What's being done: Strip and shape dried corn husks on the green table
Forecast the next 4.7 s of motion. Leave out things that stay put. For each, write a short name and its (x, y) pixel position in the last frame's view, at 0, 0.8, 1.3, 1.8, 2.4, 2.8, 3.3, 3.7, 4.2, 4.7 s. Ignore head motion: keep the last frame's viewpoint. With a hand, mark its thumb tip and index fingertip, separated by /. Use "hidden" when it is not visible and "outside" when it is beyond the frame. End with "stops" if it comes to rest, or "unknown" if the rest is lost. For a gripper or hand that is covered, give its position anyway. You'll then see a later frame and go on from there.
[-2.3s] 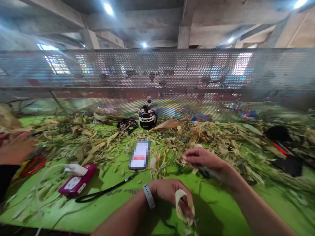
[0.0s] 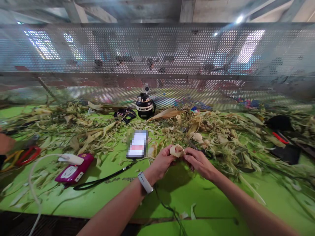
pale folded corn husk piece: (177, 151) (183, 153) (181, 151) (181, 154) (186, 155) (186, 148) (184, 151) (188, 146) (194, 146) (190, 186)
left hand: (184, 154)/(181, 152) (185, 160)/(183, 159) (187, 162)/(185, 163) (189, 168)/(185, 164) (189, 164)/(182, 157) (189, 164)/(189, 159) (190, 162)/(185, 163) (190, 164)/(183, 165) (192, 165)/(189, 159) (194, 176)/(190, 178)
right hand: (185, 156)/(185, 161) (184, 152)/(179, 149) (186, 152)/(180, 148) (186, 156)/(178, 148) (188, 152)/(186, 144) (188, 150)/(186, 144) (188, 151)/(186, 144) (185, 153)/(185, 146) (193, 146)/(195, 147) (198, 142)/(201, 139)

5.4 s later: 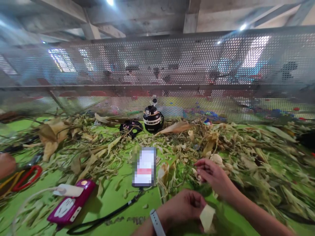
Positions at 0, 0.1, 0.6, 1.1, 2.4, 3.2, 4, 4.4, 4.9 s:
pale folded corn husk piece: (207, 217) (209, 220) (211, 220) (209, 225) (213, 232) (208, 228) stops
long tan corn husk: (176, 128) (176, 128) (177, 137) (212, 120) (218, 140) stops
tangled clump of husk shreds: hidden hidden (195, 146) (195, 146) (201, 131) (212, 164) stops
left hand: (216, 219)/(209, 217) (214, 220)/(208, 217) (213, 223)/(210, 221) (217, 228)/(210, 221) (218, 233)/(211, 229) (220, 233)/(211, 226) (221, 233)/(211, 227) (220, 235)/(210, 228) (220, 233)/(210, 227)
right hand: (196, 168)/(195, 167) (185, 155)/(183, 151) (184, 141)/(181, 133) (214, 127)/(218, 121) (204, 122)/(201, 112) (227, 158)/(220, 151) (229, 151)/(227, 145) (222, 151)/(220, 145) (218, 148)/(216, 147)

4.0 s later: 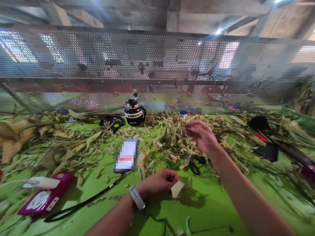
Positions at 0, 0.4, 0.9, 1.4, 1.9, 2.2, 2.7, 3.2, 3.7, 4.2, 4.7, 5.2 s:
thin greenish husk strip: hidden hidden hidden hidden hidden hidden hidden hidden hidden hidden (195, 84) (124, 74)
right hand: (192, 129)/(190, 125) (186, 129)/(186, 126) (186, 129)/(186, 129) (191, 147)/(190, 147) (184, 138)/(183, 139) (175, 136)/(174, 136) (177, 131)/(177, 134) (192, 118)/(193, 121) (182, 123)/(184, 122) (161, 125)/(159, 122) (187, 89)/(185, 86) (108, 114)/(106, 82)

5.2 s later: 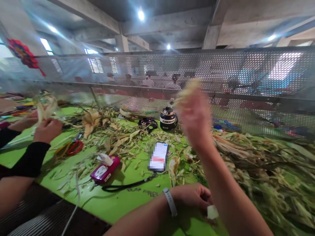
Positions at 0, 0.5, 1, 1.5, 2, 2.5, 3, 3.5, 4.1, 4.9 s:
pale folded corn husk piece: (213, 212) (215, 207) (194, 162) (195, 163) (204, 174) (192, 156) (193, 157) (193, 159) (199, 163) (203, 169)
thin greenish husk strip: (187, 92) (195, 158) (202, 168) (201, 167) (205, 169) (199, 162) (199, 165) (200, 164) (204, 162) (214, 158)
left hand: (218, 214)/(215, 213) (218, 211)/(216, 208) (199, 166)/(198, 165) (202, 170)/(199, 171) (209, 179)/(208, 181) (199, 166)/(197, 166) (200, 168)/(197, 168) (201, 167)/(198, 166) (204, 170)/(203, 174) (211, 180)/(208, 183)
right hand: (168, 121)/(171, 96) (206, 167)/(198, 160) (207, 174)/(200, 171) (202, 172)/(200, 169) (202, 165)/(203, 168) (205, 170)/(202, 166) (203, 169)/(200, 168) (202, 166)/(203, 167) (204, 169)/(205, 167) (215, 158)/(217, 164)

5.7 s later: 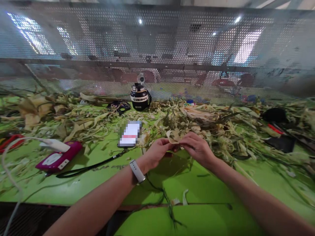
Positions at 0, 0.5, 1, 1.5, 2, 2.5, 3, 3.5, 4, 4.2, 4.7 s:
pale folded corn husk piece: (173, 136) (174, 134) (179, 137) (176, 136) (176, 135) (181, 140) (177, 137) (176, 138) (174, 138) (174, 140) (181, 140)
right hand: (182, 145)/(177, 145) (182, 142)/(180, 143) (181, 144)/(181, 136) (182, 143)/(183, 140) (181, 142)/(182, 143) (182, 145)/(182, 138) (180, 144)/(181, 143) stops

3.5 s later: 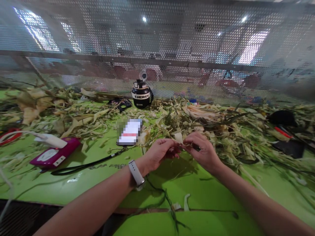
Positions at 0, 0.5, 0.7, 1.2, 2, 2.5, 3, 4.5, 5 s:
pale folded corn husk piece: (179, 138) (176, 138) (176, 140) (183, 140) (184, 139) (179, 138) (185, 135) stops
left hand: (177, 144)/(180, 148) (177, 143)/(177, 146) (177, 144)/(177, 147) (180, 144)/(182, 144) (183, 145)/(183, 144) (176, 142)/(177, 142) (178, 143)/(181, 142) (178, 141)/(179, 141) (182, 143)/(181, 144)
right hand: (184, 145)/(182, 145) (186, 143)/(182, 144) (187, 143)/(182, 145) (184, 144)/(184, 144) (185, 144)/(186, 135) (188, 147)/(183, 147) (185, 143)/(184, 143) stops

